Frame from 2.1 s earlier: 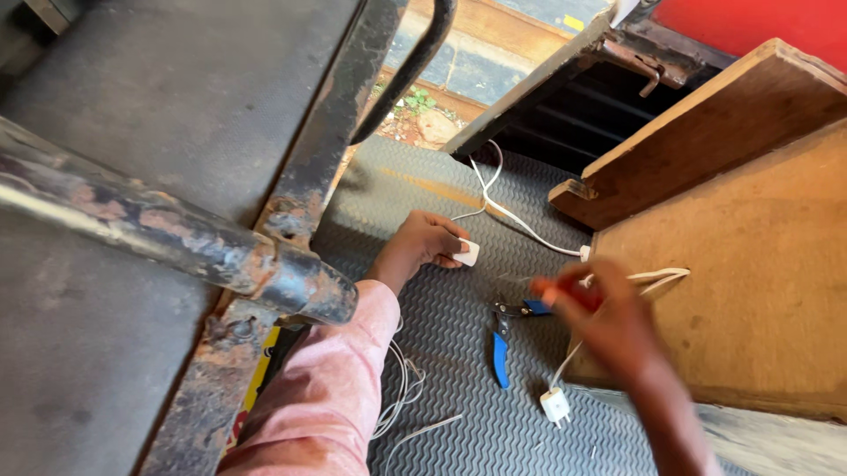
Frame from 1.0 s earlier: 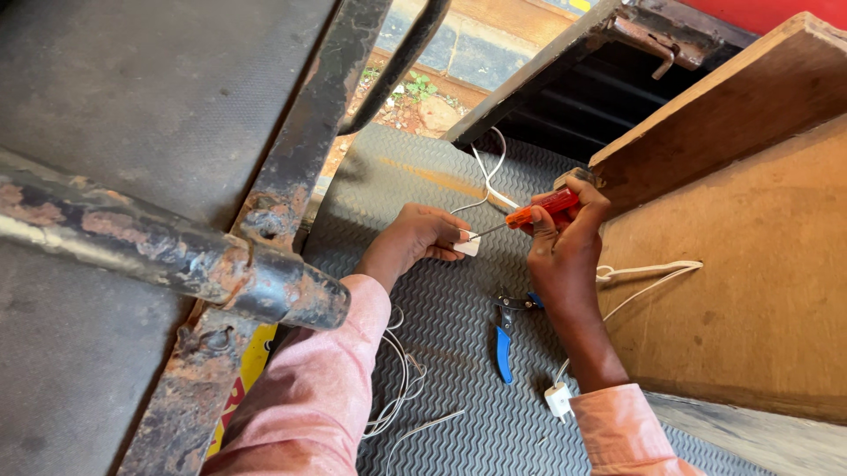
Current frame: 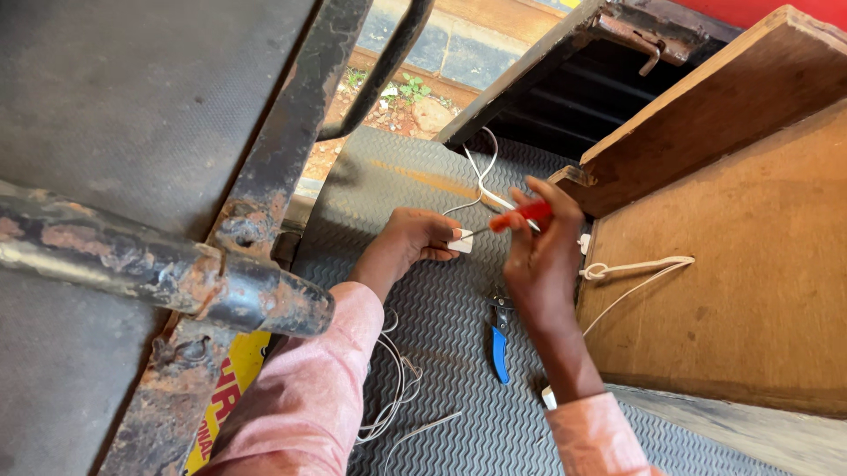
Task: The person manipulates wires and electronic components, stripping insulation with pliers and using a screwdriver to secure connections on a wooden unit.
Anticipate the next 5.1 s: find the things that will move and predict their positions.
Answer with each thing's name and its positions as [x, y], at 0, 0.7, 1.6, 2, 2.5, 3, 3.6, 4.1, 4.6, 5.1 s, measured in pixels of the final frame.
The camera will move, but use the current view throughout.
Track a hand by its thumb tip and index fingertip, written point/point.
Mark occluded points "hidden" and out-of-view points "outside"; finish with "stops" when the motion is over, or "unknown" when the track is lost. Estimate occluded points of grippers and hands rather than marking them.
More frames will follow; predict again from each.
red-handled screwdriver: [510, 219] [467, 199] [475, 204] [487, 200] [481, 198] [491, 206] [512, 217] [500, 225] stops
left hand: [456, 230]/[457, 229] [455, 228]/[459, 227] [454, 230]/[456, 231] [451, 234]/[454, 234] [449, 235]/[453, 234] [447, 245]/[448, 244] [462, 240]/[455, 227] [459, 264]/[458, 235] stops
right hand: [513, 217]/[540, 188] [471, 187]/[498, 173] [485, 192]/[515, 172] [496, 185]/[523, 167] [486, 179]/[510, 170] [498, 190]/[524, 179] [514, 210]/[540, 201] [506, 222]/[534, 208] [503, 227]/[525, 209] [483, 226]/[511, 215]

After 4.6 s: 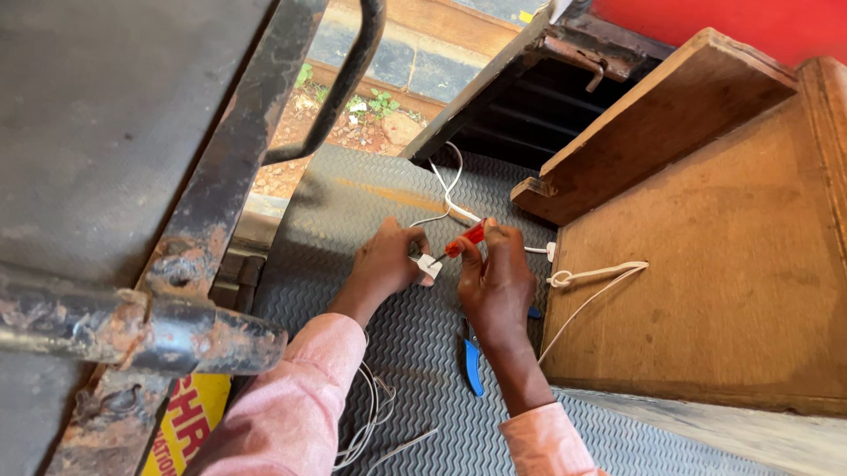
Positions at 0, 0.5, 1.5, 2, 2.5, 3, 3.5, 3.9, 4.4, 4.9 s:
red-handled screwdriver: [457, 247] [456, 245] [474, 324] [461, 305] [460, 297] [416, 435] stops
white socket on thin wire: [427, 266] [430, 264] [427, 259] [430, 254] [426, 237] [432, 269] [441, 285] [446, 288] [438, 287] [453, 287]
white two-pin plug on thin wire: [533, 405] [533, 405] [533, 405] [533, 405] [533, 405] [534, 391] [540, 384] [465, 332] [466, 303] [472, 291]
left hand: [430, 284]/[422, 255] [434, 282]/[422, 255] [425, 265]/[432, 255] [430, 263]/[429, 250] [425, 250]/[425, 238] [431, 266]/[440, 260] [440, 280]/[455, 274] [448, 285]/[457, 278] [442, 282]/[450, 279] [448, 280]/[455, 274]
right hand: [465, 244]/[484, 226] [446, 244]/[471, 233] [470, 332]/[477, 305] [450, 325]/[461, 300] [449, 298]/[449, 297] [522, 418]/[521, 384] [526, 395]/[551, 388] [483, 341]/[483, 330] [469, 309]/[479, 297] [465, 294]/[470, 286]

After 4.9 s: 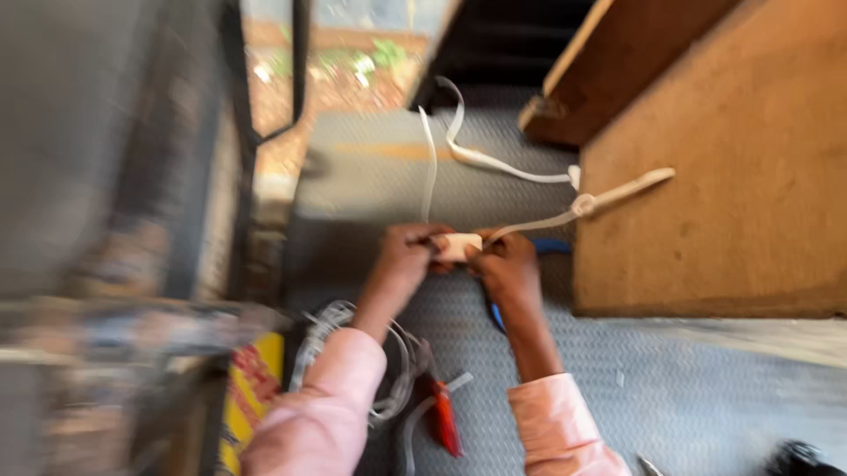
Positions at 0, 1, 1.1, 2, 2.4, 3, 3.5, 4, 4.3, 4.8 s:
red-handled screwdriver: [441, 401] [441, 401] [441, 401] [443, 263] [445, 261] hidden hidden hidden hidden hidden
white socket on thin wire: [447, 247] [397, 221] [396, 223] [410, 230] [410, 231] [456, 246] [455, 252] [454, 259] stops
white two-pin plug on thin wire: [468, 247] [418, 245] [417, 246] hidden hidden [465, 270] [469, 272] stops
white connector on thick cable: [574, 176] [574, 176] [574, 176] [574, 176] [574, 176] [574, 176] [574, 176] [541, 178] [439, 147] [449, 190]
left hand: [440, 241]/[447, 234] [422, 224]/[422, 214] [421, 226]/[420, 214] [454, 226]/[445, 223] [452, 225]/[444, 229] [478, 244]/[457, 225] [508, 189]/[501, 184] [502, 186]/[496, 181] [389, 171]/[379, 166] [428, 187]/[422, 182]
right hand: [460, 252]/[465, 242] [415, 337]/[439, 340] [407, 382]/[442, 366] [459, 281]/[457, 255] [469, 283]/[454, 256] [536, 352]/[543, 339] outside outside outside outside

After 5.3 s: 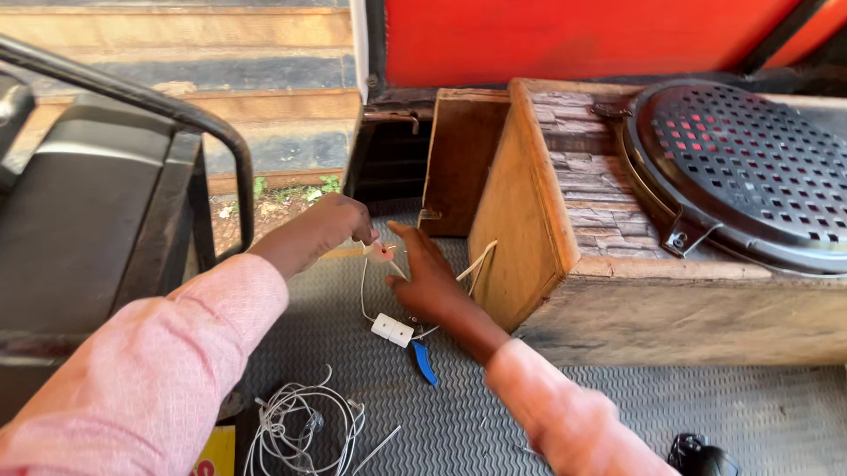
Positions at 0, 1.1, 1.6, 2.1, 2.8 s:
white socket on thin wire: [384, 327] [384, 327] [384, 327] [372, 313] [354, 301]
white two-pin plug on thin wire: [401, 335] [401, 335] [401, 335] [387, 318] [363, 296]
white connector on thick cable: [380, 250] [400, 298] [359, 315] hidden hidden
left hand: [368, 234]/[370, 236] [390, 241]/[384, 270] [363, 266]/[348, 264] [378, 336]/[377, 301] [360, 312]/[356, 290]
right hand: [381, 274]/[390, 229] [398, 273]/[402, 290] [420, 358]/[419, 348] [472, 134]/[495, 115] [440, 295]/[436, 281]

